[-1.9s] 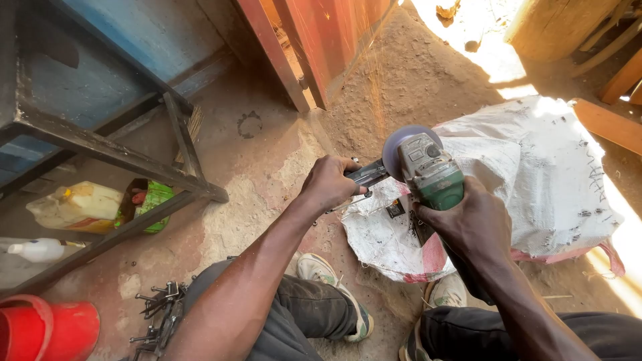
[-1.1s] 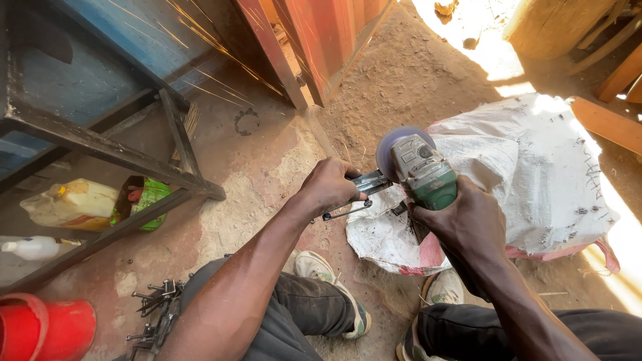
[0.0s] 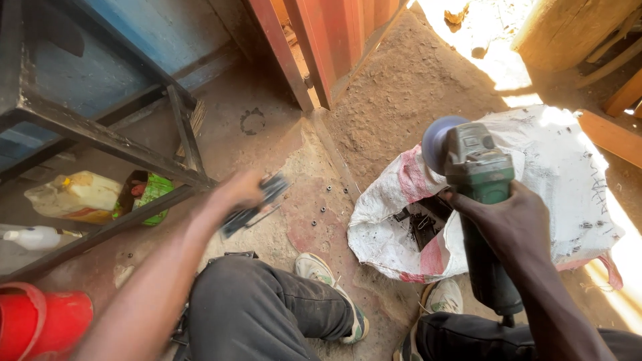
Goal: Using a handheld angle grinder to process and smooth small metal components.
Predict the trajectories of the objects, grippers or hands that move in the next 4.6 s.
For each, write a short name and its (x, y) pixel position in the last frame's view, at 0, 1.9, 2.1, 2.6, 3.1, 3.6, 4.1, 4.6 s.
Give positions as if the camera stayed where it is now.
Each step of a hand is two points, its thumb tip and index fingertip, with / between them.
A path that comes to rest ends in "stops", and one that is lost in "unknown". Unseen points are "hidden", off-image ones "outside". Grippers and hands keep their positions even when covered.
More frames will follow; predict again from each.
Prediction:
green angle grinder: (481, 206) (581, 204) (578, 203) (596, 206) (593, 211) (588, 215) (578, 211) (583, 216)
metal bracket with bolts: (255, 204) (212, 264) stops
white woven sack with red stripe: (497, 193) (461, 172) (461, 171) (478, 169) (482, 176) (480, 175) (475, 172) (488, 188)
left hand: (254, 200)/(262, 197) (428, 222)/(426, 215) (428, 214)/(427, 206) (439, 225)/(443, 213) (451, 217)/(459, 200) (444, 227)/(444, 229) (460, 219)/(451, 225) (432, 230)/(436, 229)
right hand: (450, 196)/(481, 204) (555, 193)/(554, 211) (551, 195)/(552, 211) (574, 189)/(574, 200) (565, 187)/(587, 185) (563, 190)/(580, 189) (550, 183)/(566, 187) (558, 187)/(567, 193)

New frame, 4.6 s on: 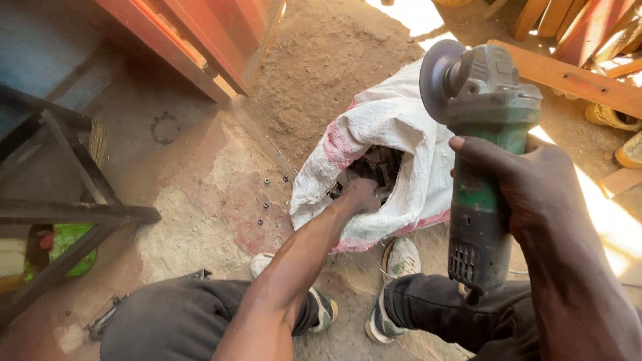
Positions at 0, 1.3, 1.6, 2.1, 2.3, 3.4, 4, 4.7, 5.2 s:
green angle grinder: (485, 165) (455, 156) (462, 156) (455, 163) (452, 162) (460, 161) (454, 152) (429, 165) (396, 205)
white woven sack with red stripe: (391, 155) (373, 166) (382, 157) (379, 165) (369, 165) (393, 158) (397, 161) (406, 166) (406, 166)
dark metal bracket with bolts: hidden (254, 211) (249, 238) stops
bunch of metal brackets: hidden hidden (361, 168) (351, 184) (334, 184) (263, 209) stops
long metal bracket with bolts: hidden hidden hidden hidden hidden hidden hidden (321, 154) (290, 161)
left hand: (371, 198)/(376, 195) (296, 213)/(304, 211) (357, 208)/(364, 178) (362, 222)/(358, 213) (360, 219)/(355, 219) (391, 160)/(387, 153) (384, 199)/(368, 205) (307, 173)/(308, 171) (249, 187)/(260, 178)
right hand: (454, 141)/(468, 142) (425, 139)/(444, 134) (433, 137)/(451, 137) (420, 149)/(442, 140) (416, 148)/(437, 138) (429, 148)/(447, 142) (424, 148)/(441, 152) (395, 158)/(413, 161) (359, 188)/(379, 189)

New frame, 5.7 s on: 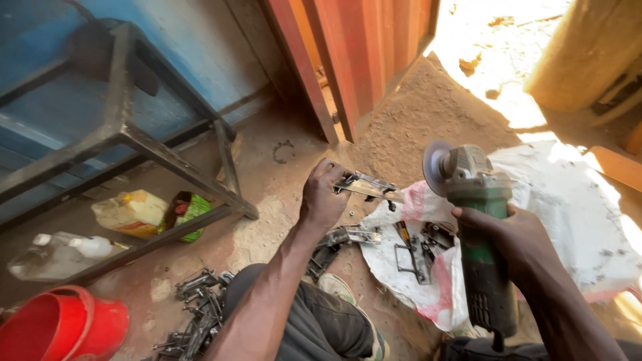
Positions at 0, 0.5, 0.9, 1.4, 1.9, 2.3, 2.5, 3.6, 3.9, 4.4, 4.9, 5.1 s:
green angle grinder: (481, 231) (433, 240) (420, 245) (422, 246) (420, 247) (416, 242) (419, 243) stops
long metal bracket with bolts: (365, 187) (346, 185) (343, 192) (350, 197) (352, 195) (353, 198) (353, 196) (357, 199) (355, 197) stops
left hand: (345, 189)/(351, 178) (332, 183)/(333, 175) (337, 185)/(334, 179) (342, 194)/(338, 181) (343, 194)/(339, 179) (344, 195)/(340, 182) (346, 193)/(341, 179) (351, 195)/(348, 180) (347, 193)/(342, 172) stops
right hand: (455, 214)/(466, 223) (406, 227)/(422, 231) (388, 232)/(408, 237) (394, 234)/(410, 237) (392, 234)/(409, 238) (391, 231)/(407, 235) (391, 231)/(409, 235) stops

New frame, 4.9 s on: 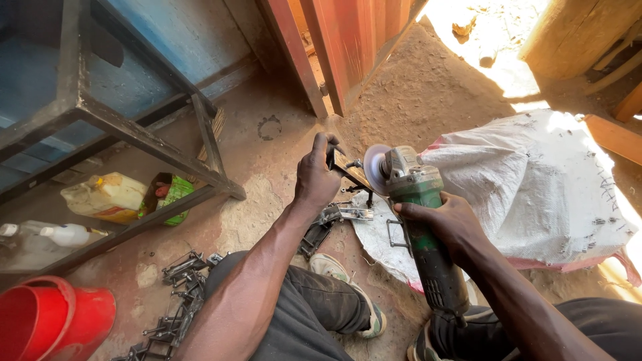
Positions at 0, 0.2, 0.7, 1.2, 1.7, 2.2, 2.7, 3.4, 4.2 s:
long metal bracket with bolts: (351, 172) (350, 169) (350, 169) (349, 162) (350, 160) (348, 156) (350, 159) (351, 160) (347, 156)
left hand: (345, 169)/(339, 145) (341, 165)/(334, 143) (346, 166)/(339, 144) (344, 161)/(335, 141) (343, 158)/(335, 139) (337, 155)/(329, 139) stops
right hand: (393, 208)/(414, 211) (395, 207)/(415, 211) (394, 205)/(415, 210) (394, 205)/(415, 210) (400, 204)/(419, 209) (402, 205)/(421, 210) (405, 204)/(426, 208) stops

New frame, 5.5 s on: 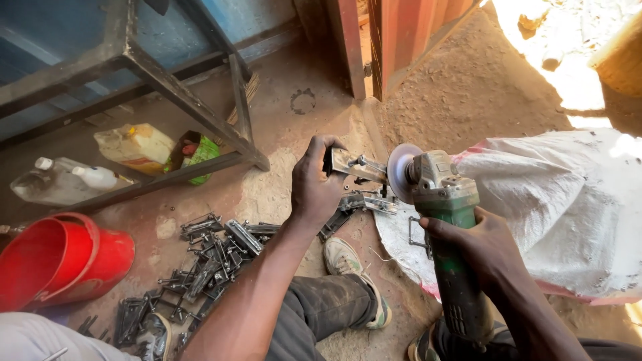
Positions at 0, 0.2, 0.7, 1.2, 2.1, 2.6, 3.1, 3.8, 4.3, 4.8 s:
green angle grinder: (451, 236) (447, 238) (462, 249) (471, 240) (449, 234) (432, 241) (432, 243) (409, 246) (397, 247) (397, 244)
long metal bracket with bolts: (359, 166) (351, 182) (360, 205) (351, 177) (345, 186) (325, 199) (325, 196) (326, 191) (321, 200) (325, 201)
left hand: (346, 164)/(339, 151) (331, 190)/(334, 166) (324, 221)/(331, 188) (322, 182)/(328, 153) (335, 181)/(331, 158) (302, 199)/(304, 178) (298, 224)/(310, 219) (308, 203)/(318, 194) (317, 208)/(326, 204) (320, 207)/(335, 199)
right hand: (419, 225)/(442, 228) (419, 228)/(432, 230) (432, 236)/(446, 239) (441, 224)/(454, 226) (421, 219)/(432, 225) (402, 226)/(415, 226) (401, 227)/(417, 225) (380, 235)/(395, 234) (363, 244)/(378, 233) (364, 243)/(378, 230)

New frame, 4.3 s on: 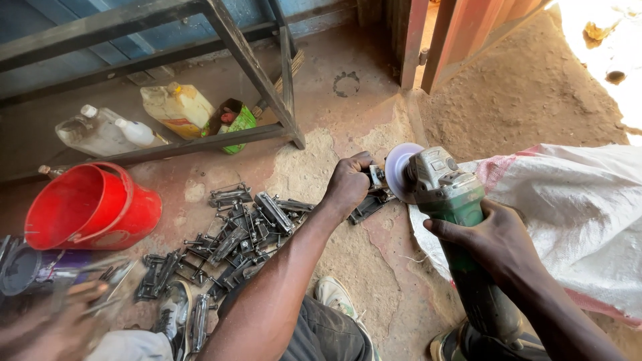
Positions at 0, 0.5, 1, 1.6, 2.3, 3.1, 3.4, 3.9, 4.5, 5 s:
green angle grinder: (464, 233) (466, 229) (467, 229) (469, 229) (469, 228) (473, 232) (475, 228) (477, 227) (479, 230) (483, 229)
long metal bracket with bolts: (378, 178) (382, 179) (385, 182) (388, 184) (388, 181) (390, 176) (391, 178) (390, 176) stops
left hand: (372, 185)/(385, 181) (375, 185)/(395, 177) (371, 186)/(395, 169) (377, 185)/(400, 181) (378, 186)/(398, 182) (369, 179)/(387, 178) (369, 183)/(389, 179) (370, 179)/(387, 176) stops
right hand: (428, 224)/(442, 216) (431, 224)/(444, 214) (432, 224)/(447, 217) (426, 221)/(452, 218) (425, 222)/(452, 218) (431, 219)/(458, 220) (437, 215)/(465, 218) (439, 218)/(471, 220) (440, 222)/(470, 223) (443, 216)/(475, 221)

